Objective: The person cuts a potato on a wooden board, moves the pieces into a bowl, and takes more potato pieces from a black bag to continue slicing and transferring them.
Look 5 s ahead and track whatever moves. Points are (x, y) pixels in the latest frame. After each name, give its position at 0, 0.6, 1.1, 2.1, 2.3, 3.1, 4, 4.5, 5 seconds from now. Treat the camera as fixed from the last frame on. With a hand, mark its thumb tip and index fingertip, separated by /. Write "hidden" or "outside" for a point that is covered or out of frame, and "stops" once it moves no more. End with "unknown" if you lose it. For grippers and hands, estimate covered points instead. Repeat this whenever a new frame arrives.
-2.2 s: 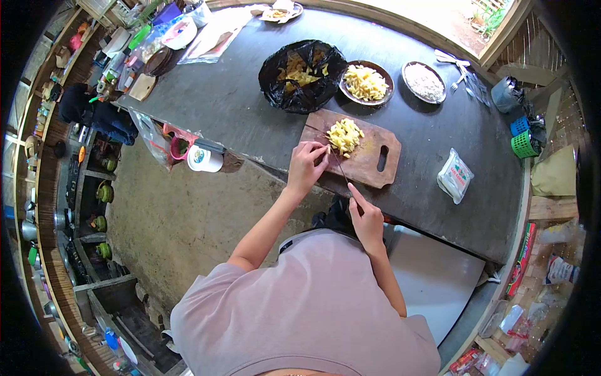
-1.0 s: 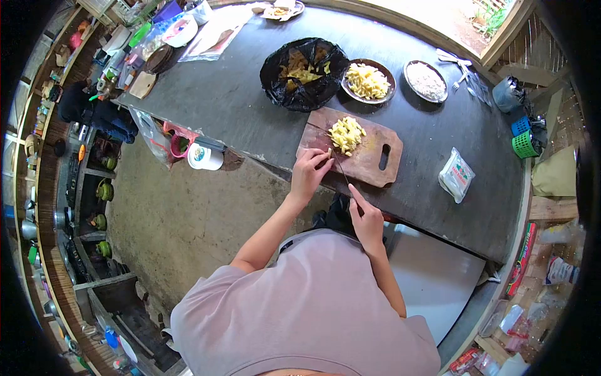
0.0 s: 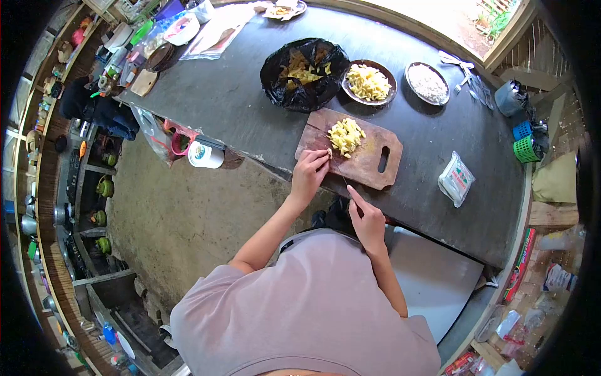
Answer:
kitchen knife with dark handle: (346, 182) (346, 180) (347, 179) (347, 184) (344, 176) (341, 175) (341, 176) (347, 176) (372, 156)
left hand: (327, 161)/(328, 153) (328, 161)/(327, 153) (328, 161)/(327, 153) (328, 161)/(328, 155) (327, 161)/(326, 154) (326, 162)/(326, 155) (327, 161)/(326, 155) (326, 157)/(325, 151) (332, 146)/(332, 140)
right hand: (351, 201)/(350, 183) (353, 198)/(351, 180) (353, 196)/(352, 179) (355, 204)/(354, 187) (351, 194)/(348, 176) (350, 189)/(347, 173) (349, 194)/(347, 177) (358, 196)/(354, 180) (375, 174)/(375, 158)

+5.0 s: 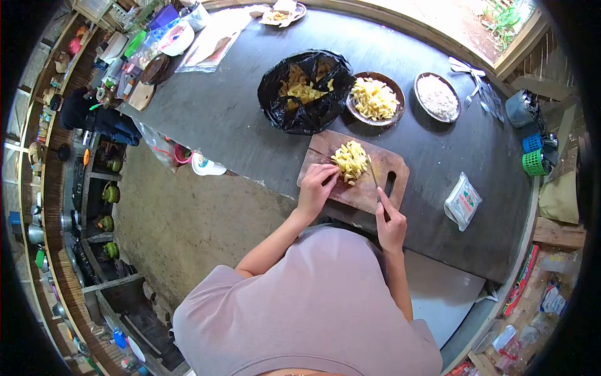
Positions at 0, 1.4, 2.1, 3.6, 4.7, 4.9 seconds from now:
kitchen knife with dark handle: (377, 184) (369, 164) (377, 165) (343, 201) (338, 203) (338, 202)
small potato piece: hidden hidden (325, 130) (331, 178) (330, 167) (330, 167)
left hand: (336, 173)/(335, 167) (313, 85)/(301, 81) (320, 132)/(322, 125) (324, 181)/(327, 172) (325, 176)/(327, 165) (325, 177)/(328, 166)
right hand: (379, 203)/(380, 186) (374, 185)/(373, 166) (378, 182)/(379, 164) (346, 219)/(347, 203) (340, 221)/(341, 204) (340, 222)/(342, 206)

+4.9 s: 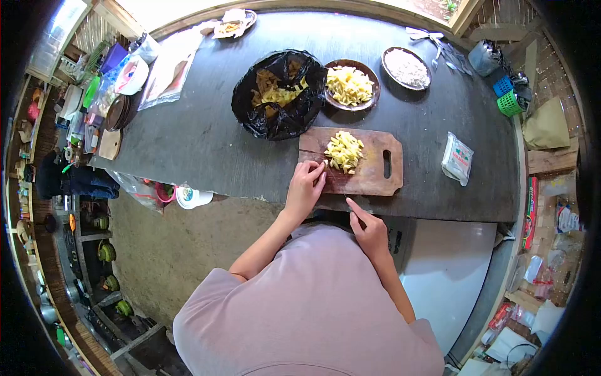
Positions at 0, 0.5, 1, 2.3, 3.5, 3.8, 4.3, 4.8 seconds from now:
right hand: (353, 213)/(350, 197) (350, 208)/(348, 193) (348, 211)/(346, 194) (344, 205)/(342, 188) (354, 217)/(350, 201) (350, 212)/(347, 196) (346, 204)/(342, 188) (350, 215)/(349, 199)

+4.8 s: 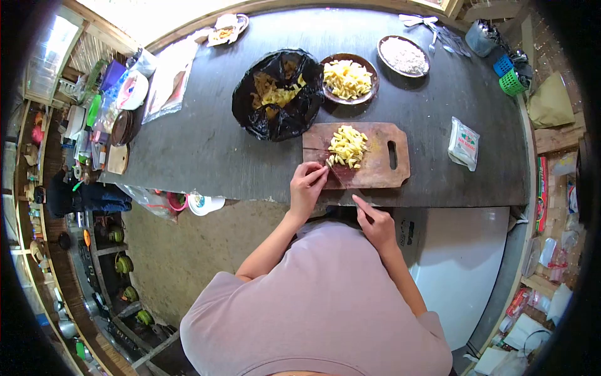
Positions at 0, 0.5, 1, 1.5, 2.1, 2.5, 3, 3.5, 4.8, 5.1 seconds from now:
kitchen knife with dark handle: (350, 193) (352, 196) (352, 197) (350, 191) (363, 192) (377, 169) (379, 142) (384, 140) stops
left hand: (325, 172)/(325, 164) (325, 172)/(325, 164) (324, 173)/(324, 166) (325, 172)/(324, 166) (326, 172)/(325, 166) (337, 163)/(336, 156) (266, 99)/(261, 95) (263, 93)/(258, 90) (269, 100)/(268, 92) (268, 102)/(265, 99)
right hand: (359, 209)/(356, 193) (363, 211)/(358, 196) (363, 214)/(359, 197) (360, 206)/(355, 191) (372, 208)/(368, 193) (383, 186)/(381, 169) (385, 162)/(384, 148) (386, 161)/(387, 144) stops

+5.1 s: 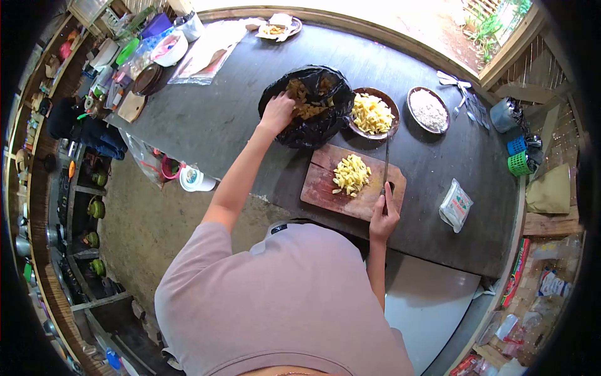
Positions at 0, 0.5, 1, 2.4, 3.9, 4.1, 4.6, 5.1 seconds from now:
kitchen knife with dark handle: (386, 176) (343, 211) (350, 212) (343, 211) (344, 219) (340, 209) (344, 220) (348, 226)
small potato piece: hidden (316, 150) (328, 185) stops
left hand: (294, 109)/(291, 106) (309, 153)/(310, 147) (326, 187)/(332, 179) (317, 193)/(329, 187) stops
right hand: (383, 194)/(387, 181) (348, 228)/(347, 213) (355, 228)/(354, 215) (348, 226)/(347, 213) (350, 236)/(349, 221) (344, 225)/(345, 210) (349, 237)/(350, 223) (353, 243)/(354, 229)

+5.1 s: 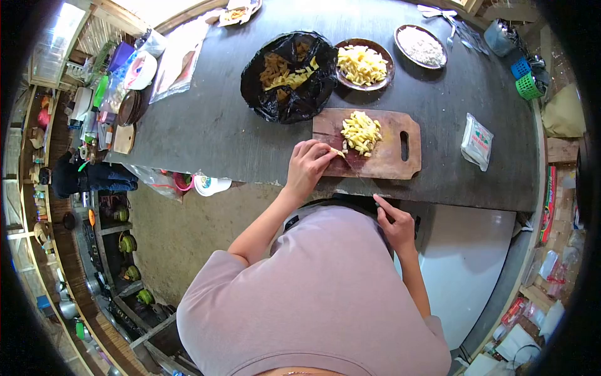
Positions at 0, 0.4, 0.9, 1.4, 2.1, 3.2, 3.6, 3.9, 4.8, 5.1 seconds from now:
kitchen knife with dark handle: (370, 190) (362, 184) (361, 182) (361, 182) (359, 182) (353, 175) (361, 182) (368, 181) (393, 154) (392, 150)
left hand: (328, 160)/(335, 151) (328, 159)/(334, 150) (328, 160)/(334, 150) (329, 157)/(332, 149) (328, 156)/(329, 149) (328, 156)/(328, 149) (329, 156)/(329, 149) (330, 155)/(330, 149) (339, 136)/(337, 118) (362, 132)/(358, 102)
right hand: (379, 207)/(376, 191) (372, 201)/(369, 184) (370, 199)/(366, 183) (371, 200)/(367, 184) (369, 199)/(365, 184) (363, 191)/(359, 175) (371, 197)/(367, 182) (379, 197)/(375, 182) (399, 172)/(398, 158) (399, 166)/(396, 151)

